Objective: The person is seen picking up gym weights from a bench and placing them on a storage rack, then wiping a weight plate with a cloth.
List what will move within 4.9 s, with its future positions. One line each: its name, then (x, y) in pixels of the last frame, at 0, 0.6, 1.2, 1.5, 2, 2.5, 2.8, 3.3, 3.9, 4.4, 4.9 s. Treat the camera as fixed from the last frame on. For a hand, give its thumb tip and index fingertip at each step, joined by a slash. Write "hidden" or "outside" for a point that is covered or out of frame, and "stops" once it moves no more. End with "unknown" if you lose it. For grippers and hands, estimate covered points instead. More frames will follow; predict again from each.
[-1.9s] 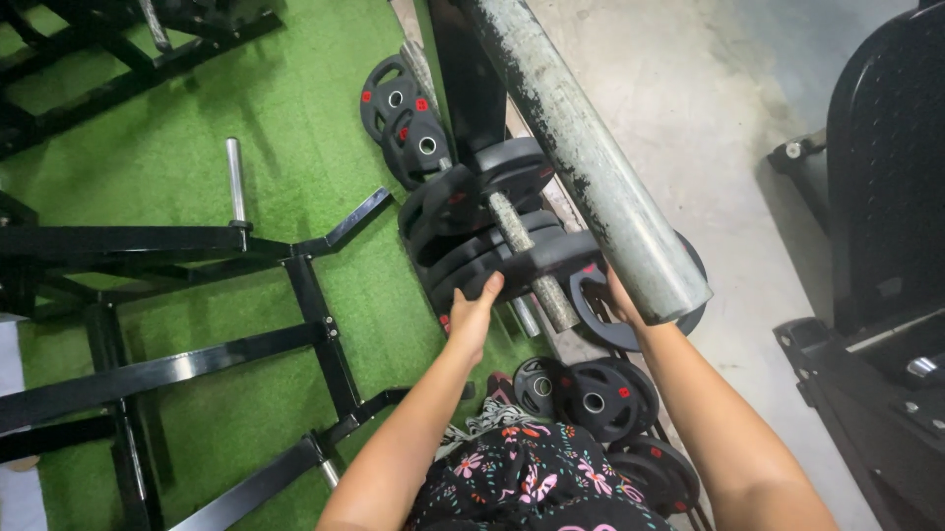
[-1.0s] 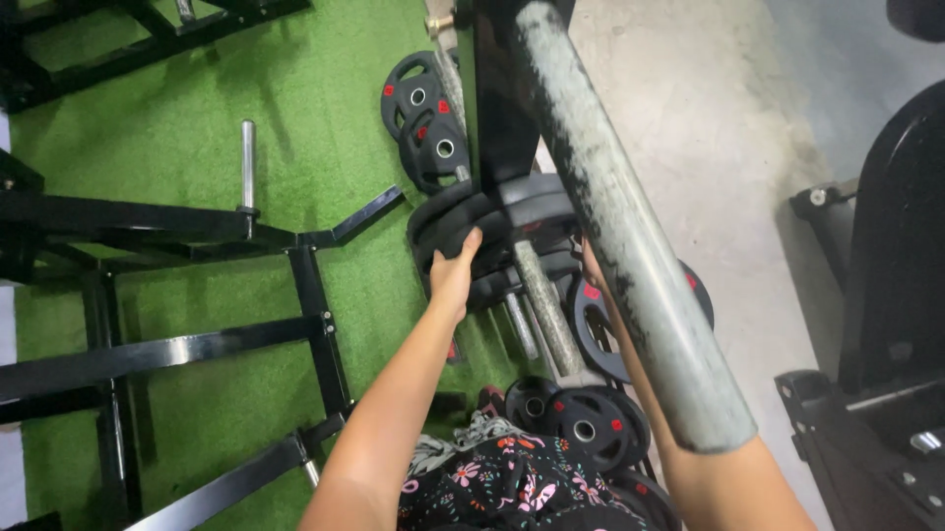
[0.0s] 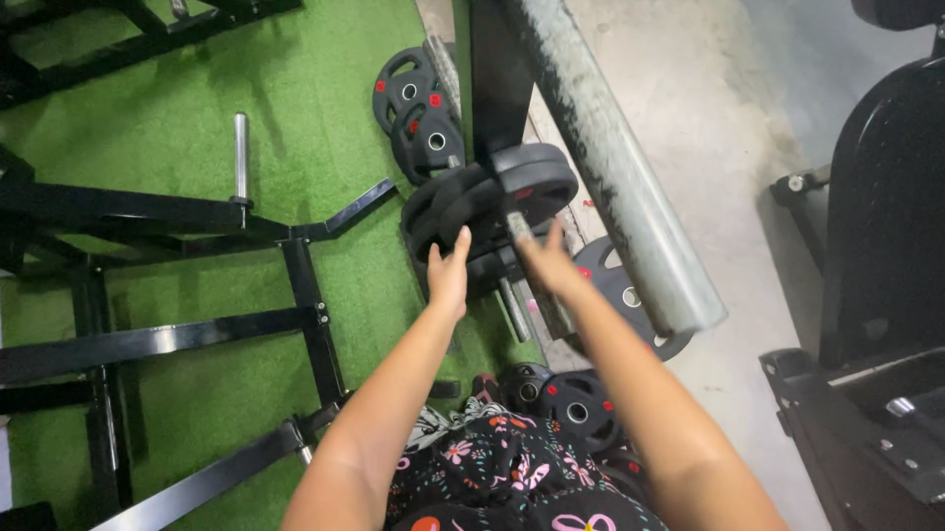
left hand: (463, 233)/(436, 244) (475, 364)/(472, 317) (499, 387)/(520, 334) (528, 390)/(559, 348) (575, 421)/(616, 391) (618, 508)/(667, 491) (613, 512)/(657, 490) (598, 448)/(629, 414) (610, 411)/(644, 381) (639, 391)/(666, 362) (647, 390)/(662, 367)
right hand: (520, 234)/(559, 219) (493, 340)/(511, 284) (515, 383)/(554, 354) (543, 402)/(582, 386) (574, 434)/(599, 425) (599, 509)/(619, 505) outside/(617, 528) (601, 491)/(609, 478) (605, 454)/(612, 444) (637, 443)/(636, 433) (661, 438)/(658, 429)

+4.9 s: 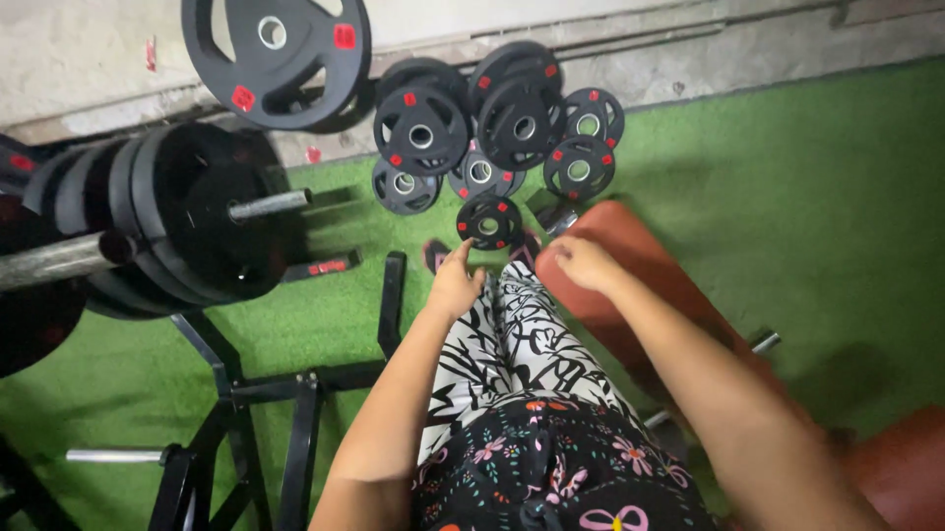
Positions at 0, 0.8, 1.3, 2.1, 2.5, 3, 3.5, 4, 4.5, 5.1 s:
black weight plate with blue label: (521, 127) (521, 127) (522, 137) (503, 165) (468, 251) (541, 312) (567, 340) (606, 302) (636, 287) (645, 267)
left hand: (482, 272)/(469, 237) (477, 197)/(468, 172) (479, 173)/(475, 149) (454, 220)/(451, 213) (397, 243)/(435, 242) (486, 283)/(499, 289) (543, 307)/(533, 305) (586, 279)/(584, 277) (644, 292)/(652, 267) (691, 456)/(738, 414)
right hand: (558, 256)/(553, 247) (509, 194)/(507, 188) (490, 144)/(499, 138) (494, 171)/(498, 170) (505, 255)/(510, 263) (594, 337)/(593, 333) (624, 378)/(636, 361) (668, 331)/(682, 316) (661, 360)/(670, 323) (728, 475)/(747, 446)

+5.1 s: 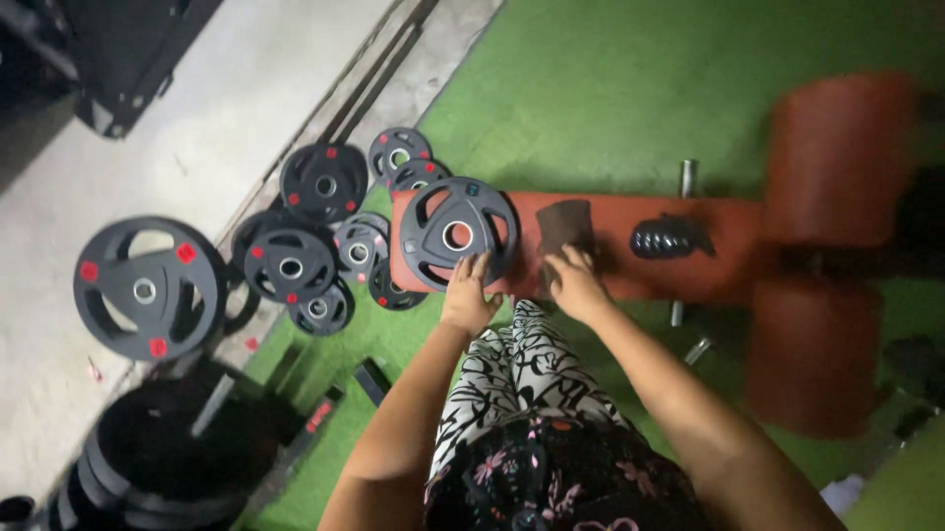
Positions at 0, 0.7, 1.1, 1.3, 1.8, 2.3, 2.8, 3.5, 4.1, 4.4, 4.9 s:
black spray bottle: (670, 239) (649, 223) (618, 221) (571, 252) (478, 329) (497, 357) (506, 346) (505, 308) (499, 287) (491, 311) (492, 322)
brown cloth: (565, 239) (565, 239) (565, 239) (565, 239) (534, 235) (538, 236) (579, 252) (598, 271) (569, 246) (570, 226) (487, 190)
left hand: (499, 297)/(485, 248) (589, 275)/(580, 218) (605, 266)/(586, 230) (610, 305)/(571, 254) (490, 344)/(453, 336) (474, 358)/(422, 323) (482, 339)/(457, 313) (487, 316)/(467, 286) (476, 296)/(458, 280) (467, 313)/(438, 291) (451, 312)/(427, 304)
right hand: (556, 285)/(546, 257) (678, 233)/(708, 193) (651, 237)/(655, 215) (602, 261)/(608, 238) (518, 247)/(515, 244) (517, 234)/(542, 228) (547, 249)/(547, 246) (571, 275)/(570, 270) (541, 252)/(540, 247) (532, 233)/(530, 226) (452, 206)/(453, 175)

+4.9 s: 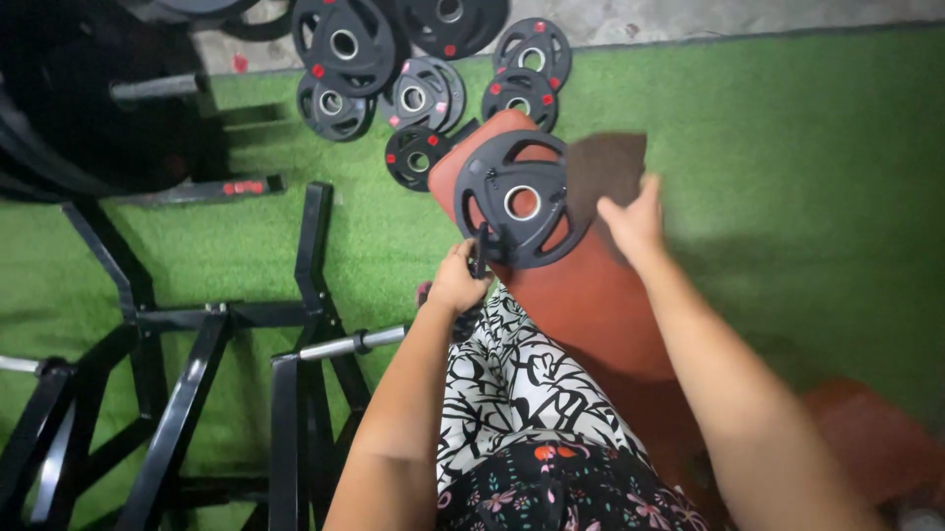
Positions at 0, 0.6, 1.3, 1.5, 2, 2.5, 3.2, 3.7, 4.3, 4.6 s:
black spray bottle: (477, 271) (466, 284) (461, 274) (462, 275) (469, 277) (483, 287) (475, 294) (461, 293) stops
brown cloth: (604, 180) (502, 198) (481, 156) (501, 142) (547, 161) (582, 183) (528, 203) (527, 201) (505, 187) (549, 243)
left hand: (489, 277)/(474, 242) (477, 297)/(457, 253) (472, 287)/(454, 241) (476, 288)/(457, 244) (479, 290)/(464, 240) (492, 301)/(486, 252) (484, 307)/(475, 253) (473, 309)/(456, 255) (476, 303)/(460, 254) (478, 295)/(465, 247)
right hand: (602, 199)/(635, 172) (493, 219)/(464, 207) (478, 160)/(470, 142) (494, 148)/(481, 115) (555, 179)/(524, 150) (588, 191)/(562, 165) (530, 194)/(553, 185) (531, 232)/(506, 205) (499, 212)/(469, 186) (563, 259)/(535, 265)

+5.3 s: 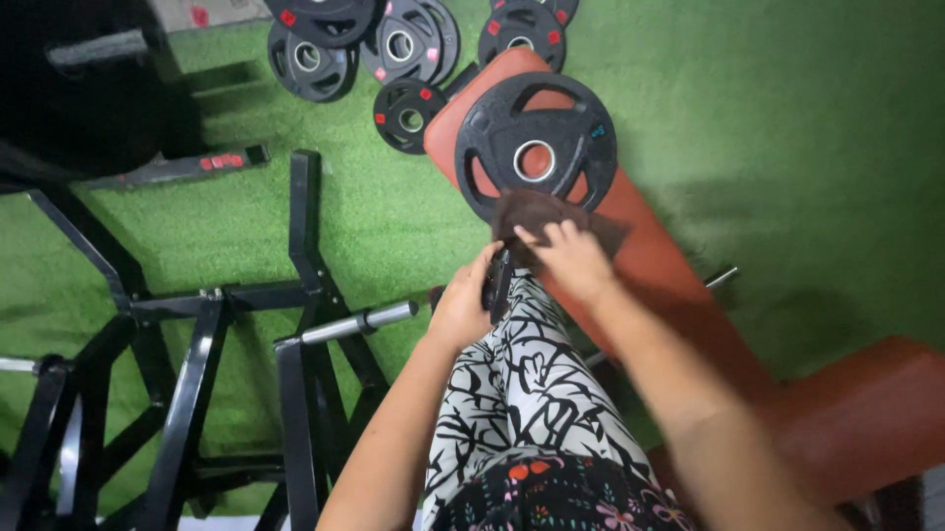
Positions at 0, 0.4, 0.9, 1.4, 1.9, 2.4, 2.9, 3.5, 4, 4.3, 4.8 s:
black spray bottle: (498, 285) (494, 284) (481, 287) (492, 303) (540, 308) (627, 293) (648, 267) (645, 213) (657, 243) stops
brown cloth: (555, 229) (588, 161) (578, 123) (539, 213) (670, 279) (686, 311) (684, 252) (703, 270) stops
left hand: (507, 306)/(497, 243) (502, 300)/(495, 240) (492, 302)/(478, 239) (504, 322)/(494, 255) (553, 342)/(571, 268) (666, 338)/(674, 246) (682, 292)/(689, 207) (658, 243)/(660, 160) (573, 283)/(573, 216) (501, 300)/(493, 234) (449, 280)/(449, 236)
right hand: (554, 255)/(516, 230) (580, 172)/(598, 148) (608, 158)/(557, 131) (529, 254)/(485, 237) (670, 288)/(689, 256) (688, 309)/(712, 284) (668, 296)/(687, 255) (638, 306)/(631, 282) (582, 277)/(575, 260) (522, 282)/(512, 261) (563, 189)/(553, 174)

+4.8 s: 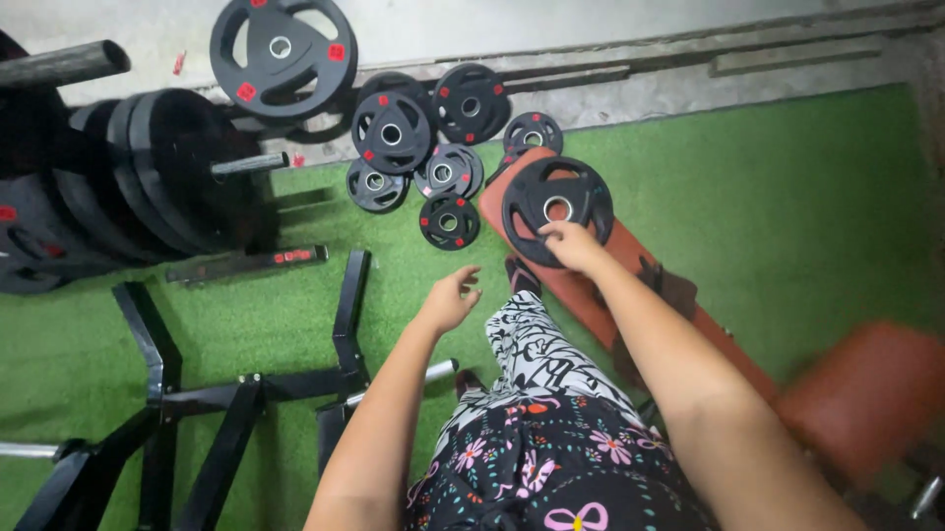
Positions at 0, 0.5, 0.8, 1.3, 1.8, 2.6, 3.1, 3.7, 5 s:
black weight plate with blue label: (558, 211) (542, 192) (541, 175) (540, 167) (537, 163) (534, 179) (548, 191) stops
black spray bottle: (638, 292) (638, 292) (638, 292) (638, 292) (638, 292) (638, 292) (638, 292) (634, 303) (501, 287)
brown cloth: (664, 310) (664, 310) (664, 310) (664, 310) (664, 310) (664, 310) (664, 310) (664, 310) (609, 293)
left hand: (480, 296)/(478, 269) (490, 230)/(489, 214) (496, 214)/(496, 201) (509, 199)/(500, 147) (517, 204)/(535, 182) (498, 243)/(497, 237) (467, 273)/(476, 250) (594, 337)/(604, 284) (535, 279)/(523, 246)
right hand: (547, 243)/(540, 237) (574, 173)/(576, 151) (558, 176)/(559, 162) (546, 197)/(541, 190) (556, 210)/(552, 193) (528, 243)/(529, 244) (489, 270)/(491, 264) (680, 318)/(681, 307) (606, 273)/(609, 268)

